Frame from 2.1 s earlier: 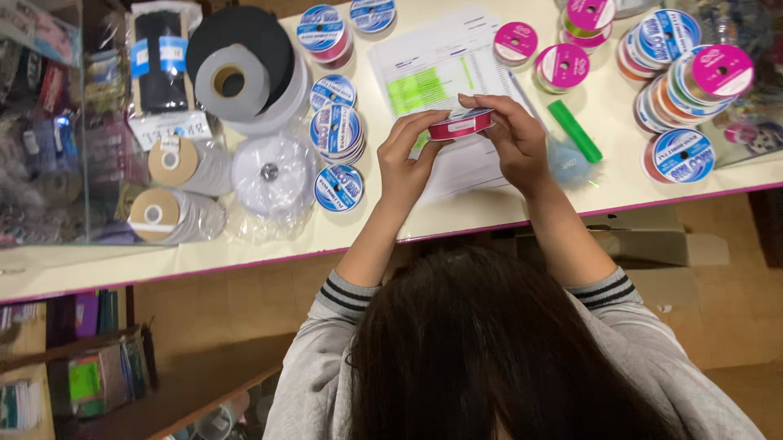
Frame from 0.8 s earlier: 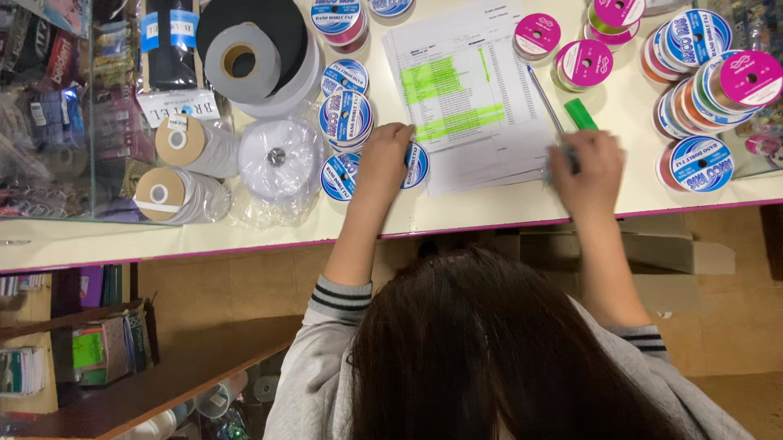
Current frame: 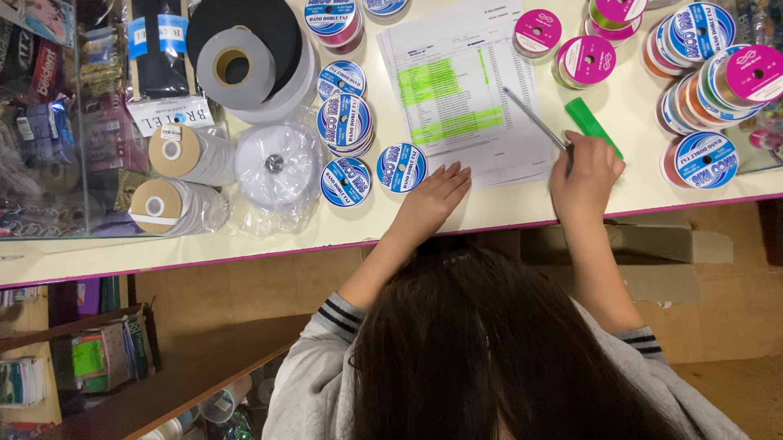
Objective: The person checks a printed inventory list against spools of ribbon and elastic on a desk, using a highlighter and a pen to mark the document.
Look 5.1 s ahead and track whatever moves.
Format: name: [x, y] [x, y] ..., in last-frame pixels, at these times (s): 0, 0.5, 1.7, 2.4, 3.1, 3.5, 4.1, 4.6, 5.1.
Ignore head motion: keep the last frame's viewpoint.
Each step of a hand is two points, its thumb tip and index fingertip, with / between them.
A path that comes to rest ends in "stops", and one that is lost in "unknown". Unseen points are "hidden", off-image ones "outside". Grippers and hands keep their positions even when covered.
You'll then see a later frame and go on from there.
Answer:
pen with fluffy blue pom-pom: [547, 130] [590, 102] [505, 109] [500, 85] [497, 88] [499, 90] [501, 101] stops
right hand: [564, 153]/[567, 135] [585, 142]/[580, 139] [519, 103]/[523, 99] [512, 81]/[519, 79] [509, 84]/[514, 86] [509, 85]/[500, 89] [510, 94]/[508, 93] [509, 102]/[499, 103] [509, 100]/[503, 99]

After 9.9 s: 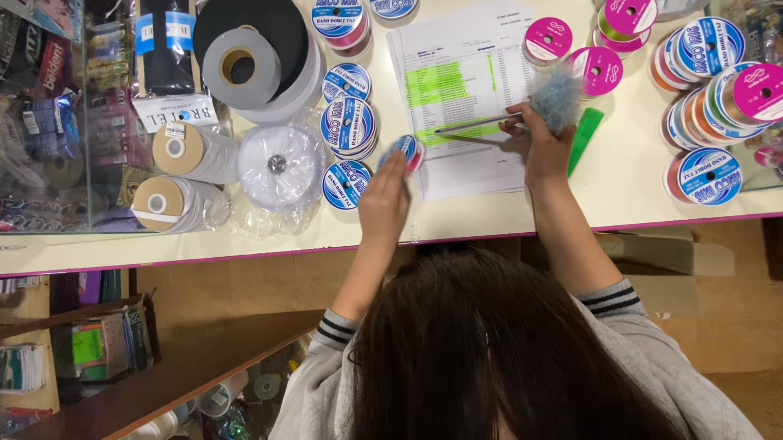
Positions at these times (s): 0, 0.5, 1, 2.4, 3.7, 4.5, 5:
pen with fluffy blue pom-pom: [513, 116] [515, 114] [538, 101] [628, 117] [618, 167] stops
green highlighter: [584, 138] [584, 138] [584, 138] [578, 140] [459, 186] [601, 124] [462, 101]
green highlighter cap: hidden hidden hidden hidden [424, 193] [427, 208] [428, 211]
left hand: [399, 176]/[404, 160] [395, 162]/[402, 154] [401, 176]/[412, 165] [474, 210]/[481, 192] [447, 190]/[446, 179] [445, 204]/[434, 208] [459, 206]/[442, 213]
right hand: [524, 105]/[514, 110] [526, 103]/[515, 107] [542, 98]/[534, 92] [567, 142]/[604, 114] [457, 185]/[461, 171] [629, 92]/[603, 113] [438, 103]/[454, 89]

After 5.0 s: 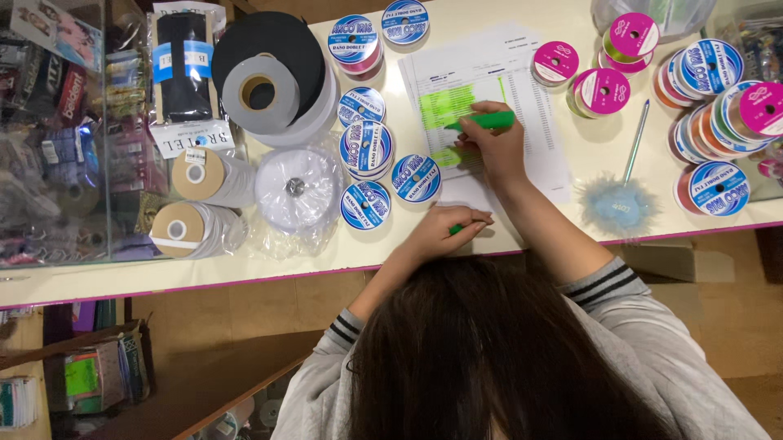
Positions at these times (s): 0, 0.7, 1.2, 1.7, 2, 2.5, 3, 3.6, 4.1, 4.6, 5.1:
green highlighter: [485, 121] [458, 121] [454, 126] [463, 124] [470, 122] [479, 121] [505, 116] [521, 114] [538, 111] [557, 109] [558, 161]
green highlighter cap: [456, 229] [457, 227] [459, 227] [459, 224] [458, 223] [460, 224] [460, 224] [459, 225] [458, 224] [459, 224] [467, 204]
left hand: [487, 224]/[470, 231] [483, 223]/[477, 230] [483, 224]/[478, 230] [485, 221]/[476, 230] [484, 220]/[473, 229] [486, 227]/[472, 233] [486, 228]/[473, 234] [485, 228]/[478, 232] [485, 227]/[476, 231] [485, 229]/[475, 229] [472, 210]/[478, 188]
right hand: [459, 123]/[474, 110] [436, 127]/[446, 114] [433, 132]/[442, 119] [438, 131]/[448, 120] [450, 129]/[457, 119] [459, 130]/[464, 117] [485, 122]/[489, 109] [502, 119]/[505, 107] [520, 114]/[523, 105] [534, 108]/[539, 99] [550, 145]/[556, 143]

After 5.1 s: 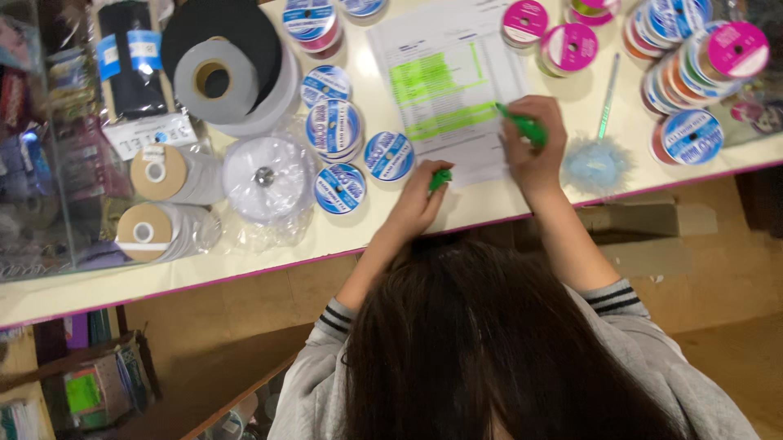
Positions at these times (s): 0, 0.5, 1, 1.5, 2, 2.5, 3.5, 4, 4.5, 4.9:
red ribbon spool with blue label: [389, 156] [389, 156] [389, 156] [389, 156] [389, 156] [389, 156] [389, 156] [392, 161] [395, 165] [422, 34]
green highlighter: [524, 126] [543, 175] [547, 190] [575, 118] [557, 126] [560, 118] stops
green highlighter cap: [439, 180] [489, 167] [524, 185] hidden hidden hidden hidden hidden hidden hidden
crimson ribbon spool with blue label: hidden hidden hidden hidden hidden [674, 27] [592, 42] [395, 163] [391, 161] [418, 19]
stack of ribbon spools with blue label: [670, 20] [670, 20] [670, 20] [670, 20] [659, 18] outside [647, 28] [657, 29] stops
left hand: [444, 186]/[449, 162] [493, 174]/[496, 156] [528, 194]/[530, 175] [540, 125]/[554, 113] [611, 99]/[597, 80] [655, 58]/outside [574, 90]/outside [385, 189]/[401, 134] [381, 188]/[396, 131] [403, 73]/[416, 6]
right hand: [515, 110]/[520, 107] [541, 178]/[552, 165] [546, 196]/[553, 186] [603, 129]/[617, 93] [661, 51]/outside [735, 1]/outside [635, 71]/outside [433, 182]/[426, 128] [427, 178]/[422, 126] [457, 149]/[457, 121]

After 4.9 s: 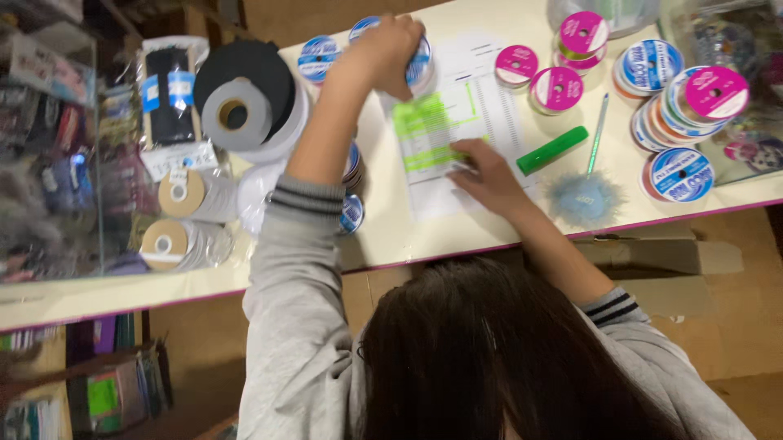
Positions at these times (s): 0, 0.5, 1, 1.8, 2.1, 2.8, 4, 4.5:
red ribbon spool with blue label: [418, 73] [427, 30] [423, 33] [417, 39] stops
crimson ribbon spool with blue label: [414, 61] [426, 21] [422, 24] [416, 29] stops
left hand: [402, 106]/[414, 50] [422, 52]/[428, 0] unknown
right hand: [450, 175]/[450, 149] [454, 187]/[449, 170] [481, 182]/[477, 160] [534, 181]/[547, 162] [523, 183]/[525, 170] [522, 177]/[525, 171] [655, 185]/[645, 170] [678, 191]/[675, 184]

